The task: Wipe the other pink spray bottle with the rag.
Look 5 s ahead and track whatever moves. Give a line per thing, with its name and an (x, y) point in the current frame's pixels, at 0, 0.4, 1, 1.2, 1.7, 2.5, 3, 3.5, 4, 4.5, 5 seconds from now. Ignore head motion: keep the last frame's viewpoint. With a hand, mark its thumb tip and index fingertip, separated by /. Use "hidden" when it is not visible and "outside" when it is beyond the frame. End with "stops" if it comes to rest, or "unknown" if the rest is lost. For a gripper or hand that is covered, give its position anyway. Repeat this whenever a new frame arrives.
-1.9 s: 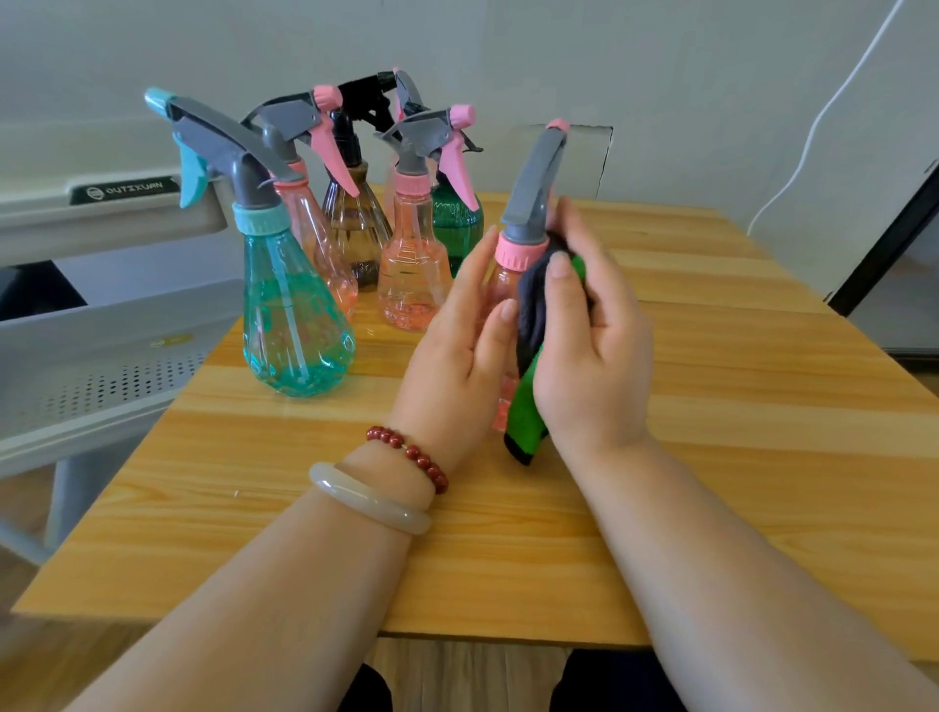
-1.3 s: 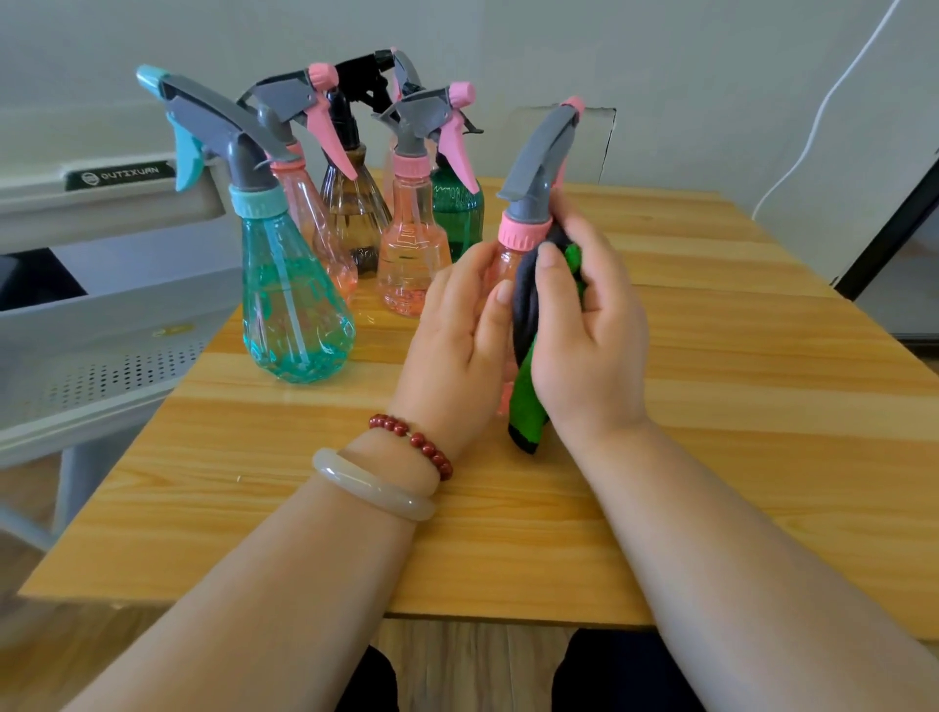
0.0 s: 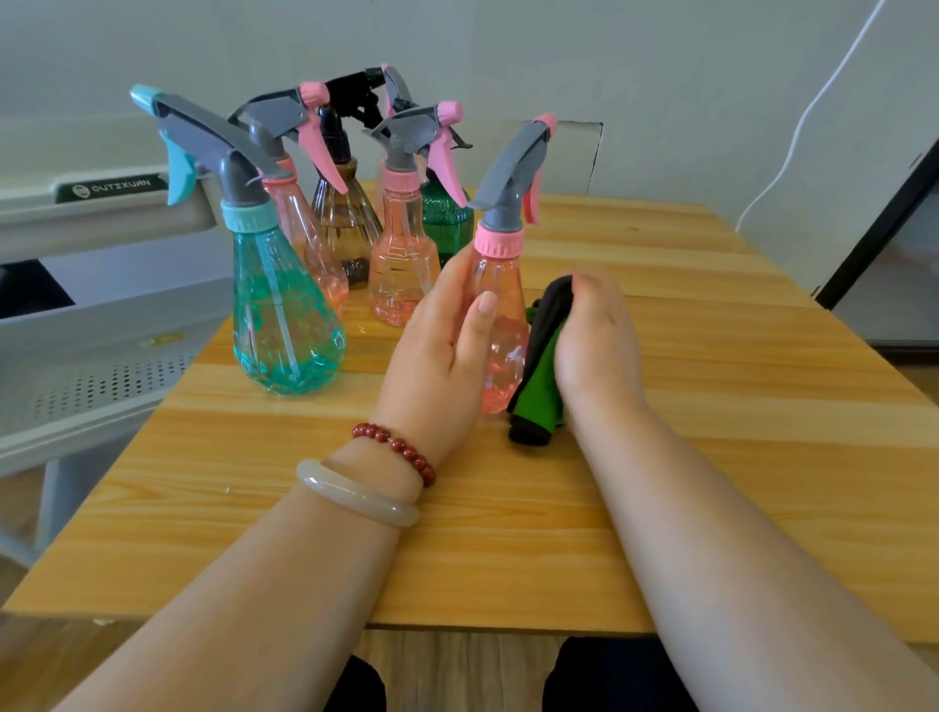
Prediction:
pink spray bottle with grey head: (497, 291) (485, 285) (480, 283) (484, 285) (490, 286) (488, 296) (487, 290) stops
green and black rag: (540, 364) (524, 330) (510, 336) (520, 386) (522, 396) (529, 361) (515, 359) (506, 366) (505, 378) (509, 371) (508, 367)
left hand: (488, 295)/(484, 239) (478, 289)/(478, 240) (474, 288)/(469, 233) (472, 289)/(461, 234) (512, 308)/(474, 245) (520, 313)/(473, 250) (496, 302)/(479, 268) (482, 297)/(476, 251) (502, 297)/(473, 248) (499, 295)/(513, 248) (496, 307)/(475, 268)
right hand: (575, 272)/(550, 278) (512, 268)/(516, 237) (516, 284)/(495, 229) (530, 304)/(490, 301) (528, 302)/(497, 305) (534, 290)/(510, 292) (522, 286)/(497, 264) (519, 275)/(485, 261) (523, 276)/(496, 255) (526, 269)/(507, 239) (520, 270)/(507, 227)

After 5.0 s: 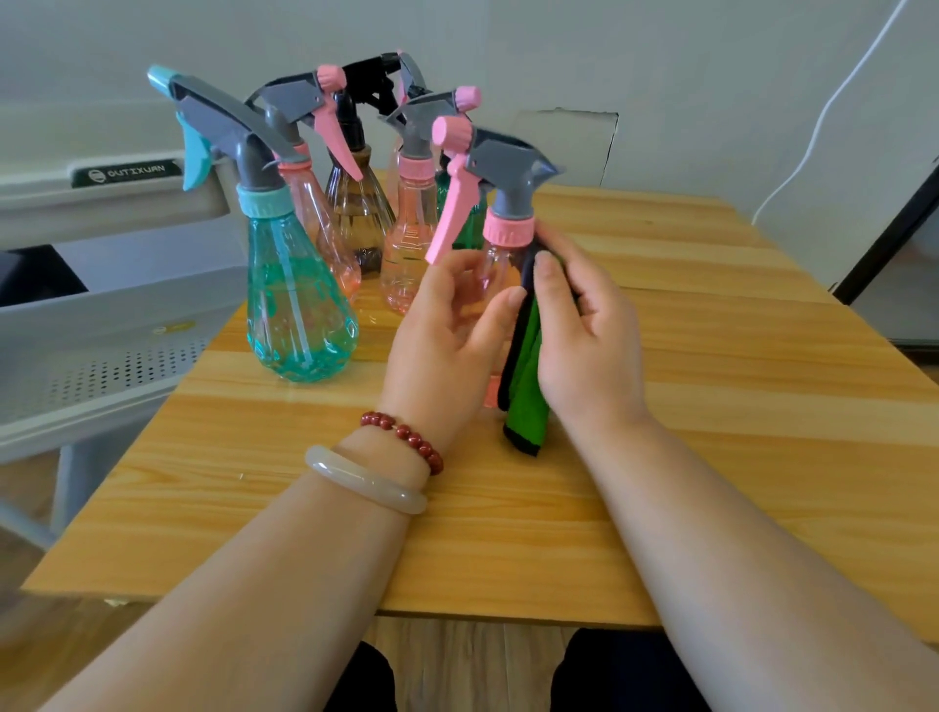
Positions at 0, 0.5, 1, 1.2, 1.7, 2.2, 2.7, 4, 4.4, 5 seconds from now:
pink spray bottle with grey head: (500, 277) (503, 275) (505, 270) (507, 274) (500, 269) (495, 258) (492, 245) (498, 222) (502, 220) (511, 221)
green and black rag: (524, 357) (523, 359) (521, 356) (531, 397) (529, 395) (529, 394) (526, 395) (532, 381) (532, 371) (535, 383)
left hand: (512, 296)/(490, 256) (517, 299)/(489, 259) (504, 290)/(495, 265) (528, 316)/(489, 254) (522, 314)/(483, 260) (512, 297)/(490, 259) (504, 274)/(472, 238) (519, 270)/(476, 239) (505, 266)/(488, 237) (507, 267)/(491, 243)
right hand: (538, 259)/(525, 214) (549, 262)/(532, 218) (548, 262)/(541, 215) (553, 299)/(523, 281) (547, 304)/(522, 285) (557, 296)/(526, 320) (563, 292)/(516, 291) (576, 277)/(534, 246) (575, 268)/(547, 230) (573, 275)/(529, 257)

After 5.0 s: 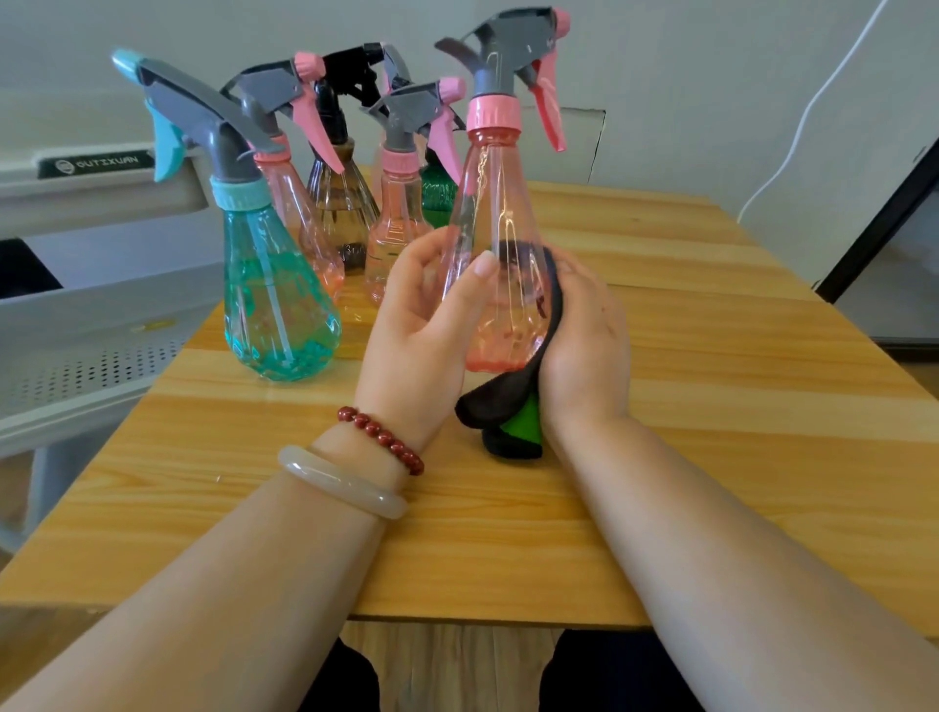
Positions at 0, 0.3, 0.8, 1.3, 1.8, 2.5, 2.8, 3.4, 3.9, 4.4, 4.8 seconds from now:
pink spray bottle with grey head: (496, 216) (506, 213) (488, 202) (501, 208) (496, 202) (487, 204) (468, 200) (475, 201) (477, 199) (494, 199) (496, 201)
green and black rag: (521, 382) (524, 361) (515, 371) (521, 376) (518, 382) (516, 369) (508, 331) (508, 330) (502, 332) (509, 343) (516, 371)
left hand: (491, 263)/(476, 239) (489, 257)/(471, 206) (486, 258)/(462, 222) (494, 261)/(473, 212) (468, 253)/(459, 216) (504, 266)/(462, 221) (476, 261)/(449, 230) (463, 248)/(450, 213) (488, 257)/(457, 208) (471, 242)/(464, 209) (495, 255)/(472, 245)
right hand: (559, 272)/(515, 253) (567, 258)/(552, 211) (559, 258)/(530, 224) (565, 268)/(523, 244) (561, 273)/(515, 251) (565, 253)/(531, 226) (535, 266)/(527, 217) (532, 258)/(528, 209) (529, 262)/(522, 215) (543, 257)/(538, 215) (555, 261)/(517, 244)

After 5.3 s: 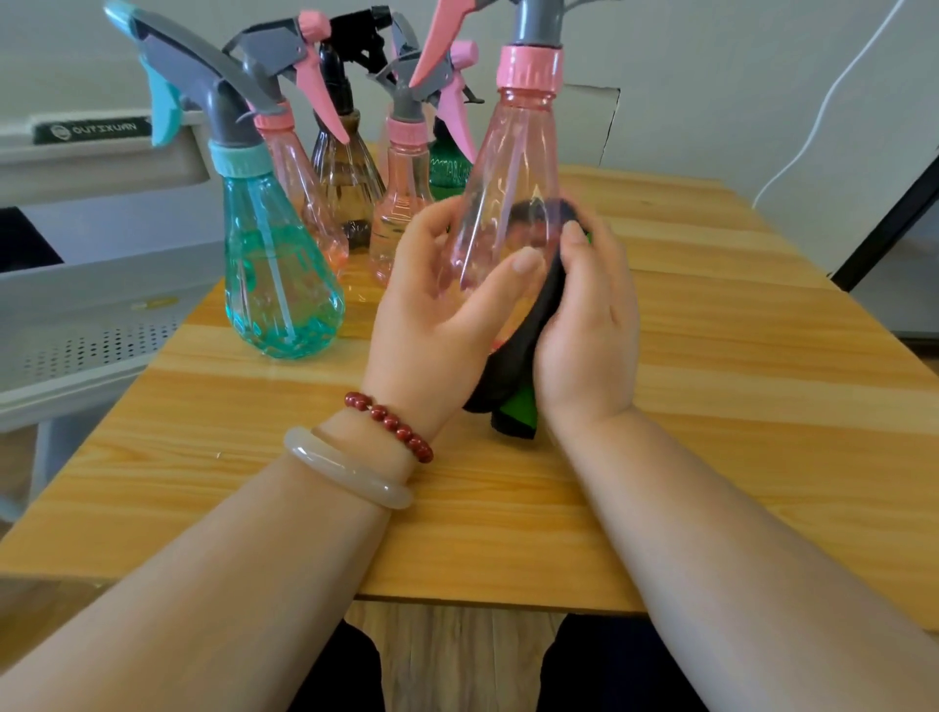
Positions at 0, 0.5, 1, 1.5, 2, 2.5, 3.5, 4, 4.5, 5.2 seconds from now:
pink spray bottle with grey head: (514, 179) (520, 175) (501, 182) (500, 179) (478, 181) (502, 190) (513, 223) (530, 272) (502, 290) (500, 334)
green and black rag: (522, 345) (522, 341) (518, 336) (518, 316) (512, 305) (538, 330) (590, 252) (598, 317) (569, 335) (576, 354)
left hand: (529, 254)/(481, 216) (486, 218)/(484, 216) (524, 243)/(482, 222) (492, 232)/(495, 218) (506, 240)/(485, 206) (504, 230)/(505, 214) (547, 260)/(479, 165) (611, 368)/(531, 219) (581, 330)/(507, 253) (525, 278)/(508, 265)
right hand: (567, 233)/(535, 209) (575, 230)/(552, 201) (558, 230)/(535, 199) (548, 239)/(553, 182) (536, 244)/(528, 186) (574, 238)/(554, 187) (561, 232)/(578, 181) (600, 229)/(562, 214) (602, 237)/(569, 275) (549, 271)/(572, 290)

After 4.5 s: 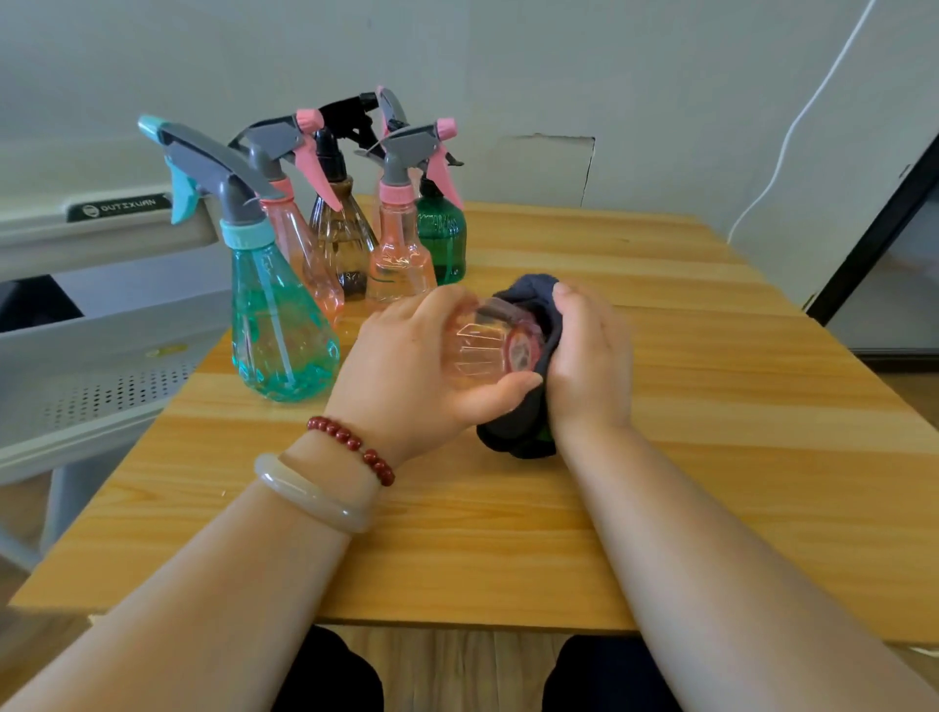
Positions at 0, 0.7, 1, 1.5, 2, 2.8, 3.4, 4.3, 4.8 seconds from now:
pink spray bottle with grey head: (472, 338) (476, 374) (458, 373) stops
green and black rag: (536, 374) (546, 390) (506, 416) (504, 429) (519, 412) (532, 438) (526, 409) (541, 458) (535, 435)
left hand: (538, 372)/(479, 303) (492, 326)/(484, 311) (487, 323)/(483, 309) (483, 319)/(483, 312) stops
right hand: (559, 287)/(532, 321) (518, 316)/(541, 332) (512, 323)/(514, 285) (526, 305)/(526, 289) (526, 337)/(519, 316) (515, 350)/(514, 350) (522, 327)/(511, 317) (520, 358)/(520, 367) (517, 357)/(513, 355)

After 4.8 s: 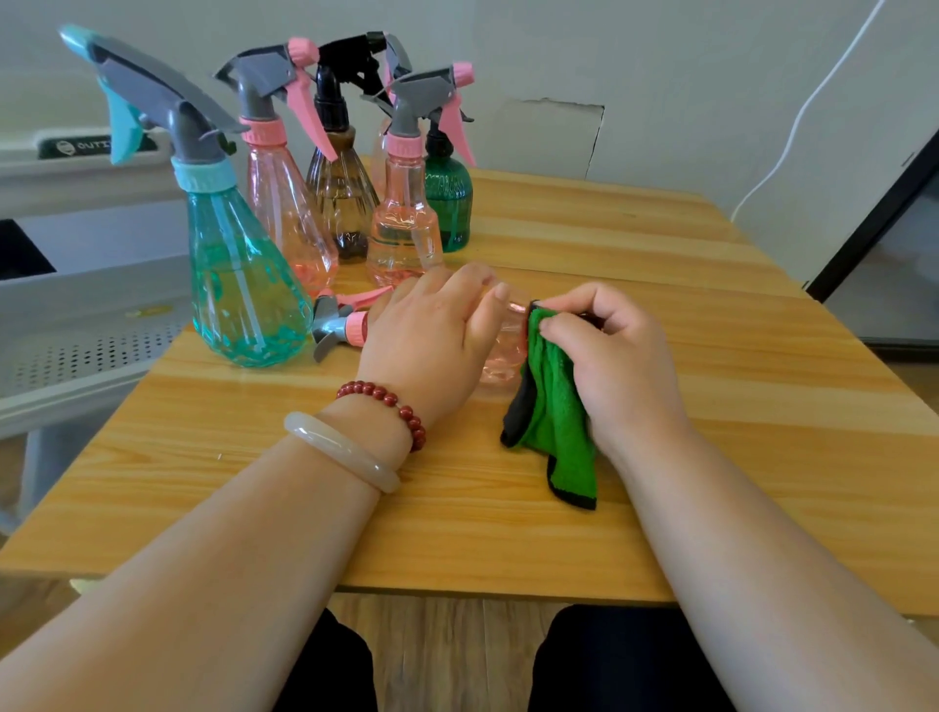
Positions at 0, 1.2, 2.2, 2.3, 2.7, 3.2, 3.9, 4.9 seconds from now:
pink spray bottle with grey head: (472, 341) (474, 340) (470, 342) (472, 341) (470, 341) (470, 341) (468, 338) (475, 260)
green and black rag: (552, 404) (543, 392) (530, 401) (537, 425) (536, 425) (520, 413) (520, 417) (545, 403)
left hand: (500, 281)/(494, 280) (497, 284)/(492, 276) (495, 281)/(490, 275) (495, 281)/(493, 276) (489, 284)/(489, 277) (493, 284)/(493, 282) (478, 278)/(489, 274) (483, 268)/(463, 325)
right hand: (536, 322)/(533, 320) (541, 313)/(506, 321) (522, 301)/(535, 261) (517, 290)/(538, 266) (509, 299)/(536, 276) (515, 272)/(550, 259) (500, 285)/(530, 270) (492, 327)/(547, 231)

